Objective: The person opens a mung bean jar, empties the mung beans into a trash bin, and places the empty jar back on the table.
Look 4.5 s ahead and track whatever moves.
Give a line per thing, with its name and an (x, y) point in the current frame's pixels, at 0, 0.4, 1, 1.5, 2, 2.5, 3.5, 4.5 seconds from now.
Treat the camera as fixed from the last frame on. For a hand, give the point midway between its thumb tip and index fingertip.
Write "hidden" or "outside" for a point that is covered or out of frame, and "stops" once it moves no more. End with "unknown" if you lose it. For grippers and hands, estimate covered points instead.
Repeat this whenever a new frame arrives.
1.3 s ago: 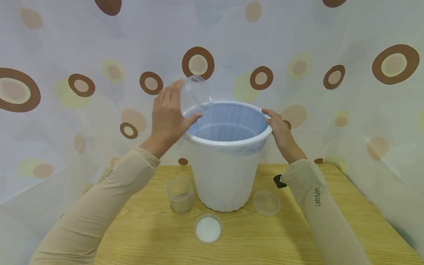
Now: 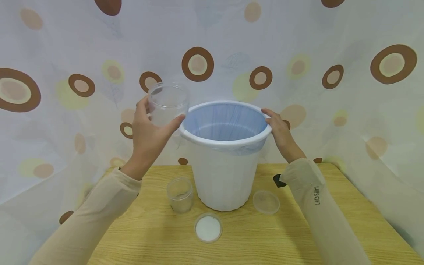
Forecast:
empty clear plastic jar: (168, 107) (160, 121) (156, 144) (171, 172) (196, 191) (219, 208) (239, 221) (248, 222)
left hand: (175, 108) (164, 122) (162, 144) (179, 165) (202, 187) (224, 203) (243, 214) (251, 215)
right hand: (268, 114) (268, 114) (268, 114) (268, 113) (269, 114) (271, 113) (279, 131) (281, 141)

